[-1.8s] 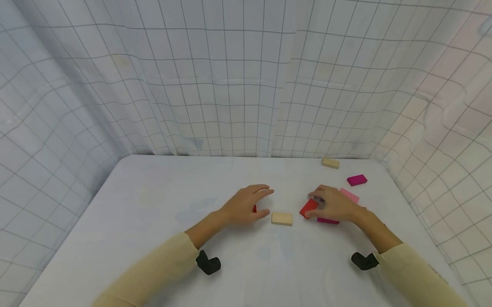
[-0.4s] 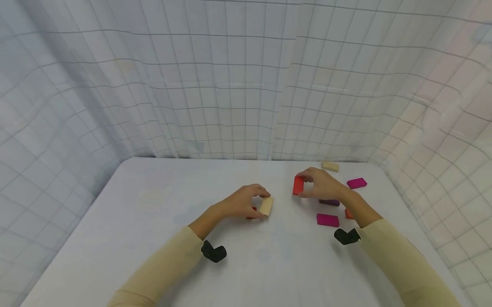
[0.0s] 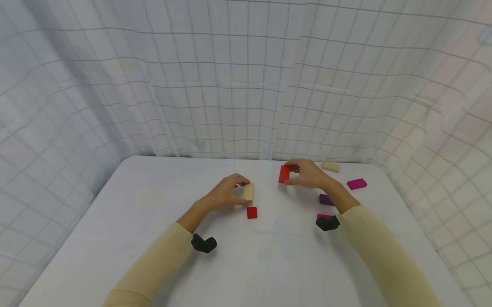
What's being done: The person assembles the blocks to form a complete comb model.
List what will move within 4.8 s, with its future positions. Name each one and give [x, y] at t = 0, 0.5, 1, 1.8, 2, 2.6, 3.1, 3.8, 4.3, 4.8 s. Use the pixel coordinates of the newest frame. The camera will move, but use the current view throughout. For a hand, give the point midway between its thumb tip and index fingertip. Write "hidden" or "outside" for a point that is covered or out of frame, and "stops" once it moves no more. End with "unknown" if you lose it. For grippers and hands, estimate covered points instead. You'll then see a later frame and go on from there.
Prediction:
red rectangular block: [284, 174] [267, 171] [258, 174] [254, 172] [254, 172] stops
natural wood rectangular block: [248, 193] [249, 188] [252, 188] [253, 187] stops
left hand: [243, 193] [243, 189] [243, 189] [243, 188] [244, 188] [244, 185] [247, 178] stops
right hand: [276, 174] [260, 171] [253, 170] [249, 170] [249, 170] [250, 169] [265, 168] [295, 178] [305, 196] [313, 221]

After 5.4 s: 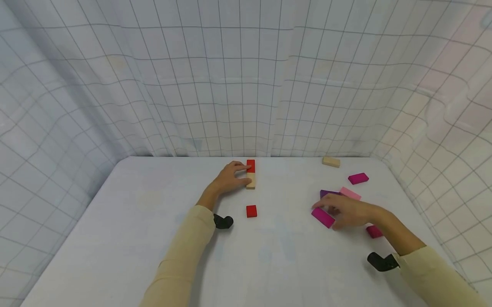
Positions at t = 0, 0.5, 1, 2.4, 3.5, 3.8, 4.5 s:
small red square block: [251, 211] [251, 211] [251, 211] [265, 210] stops
magenta rectangular block: [323, 217] [302, 202] [258, 204] [251, 201] [250, 197] stops
right hand: [314, 218] [294, 204] [250, 205] [244, 200] [244, 198] [243, 197] [255, 204]

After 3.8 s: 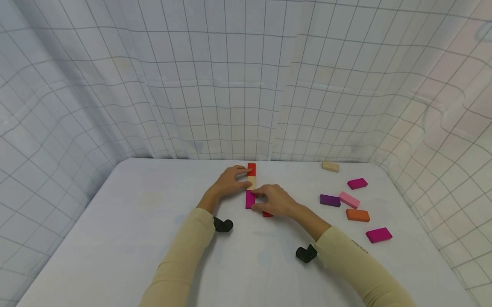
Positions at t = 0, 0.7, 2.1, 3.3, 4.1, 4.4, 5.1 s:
small red square block: [268, 214] [268, 211] [252, 215] stops
right hand: [244, 200] [256, 207] [245, 216] [244, 215] [245, 213] [249, 212] [275, 203]

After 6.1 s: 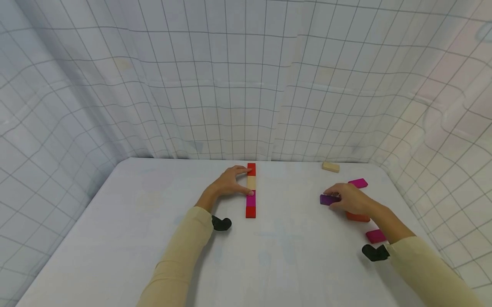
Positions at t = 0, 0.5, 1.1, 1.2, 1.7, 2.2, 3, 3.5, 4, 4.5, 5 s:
purple rectangular block: [330, 200] [323, 200] [307, 200] [305, 201] [289, 207] [280, 211] [256, 229] [254, 229] [252, 228] stops
right hand: [318, 200] [311, 200] [295, 201] [293, 202] [277, 210] [267, 214] [246, 231] [248, 230] [245, 232] stops

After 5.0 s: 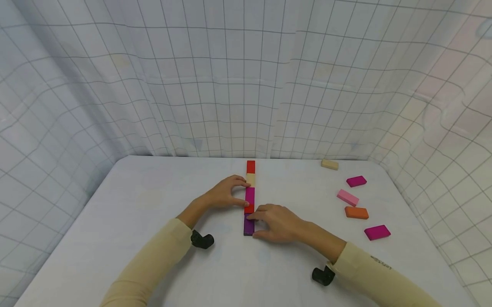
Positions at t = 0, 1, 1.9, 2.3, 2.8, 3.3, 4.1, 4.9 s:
magenta rectangular block: [377, 232] [377, 232] [377, 232] [377, 232] [378, 231] [374, 231] [334, 224] [297, 228]
right hand: [242, 227] [265, 218] [325, 207] [345, 217] [357, 232] [355, 234] [318, 226] [281, 230]

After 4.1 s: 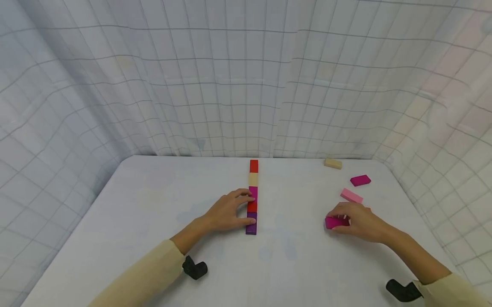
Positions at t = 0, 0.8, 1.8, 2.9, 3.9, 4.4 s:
magenta rectangular block: [337, 223] [300, 227] [260, 239] [251, 246] stops
right hand: [322, 225] [284, 229] [248, 243] [246, 252] [247, 251] [270, 240]

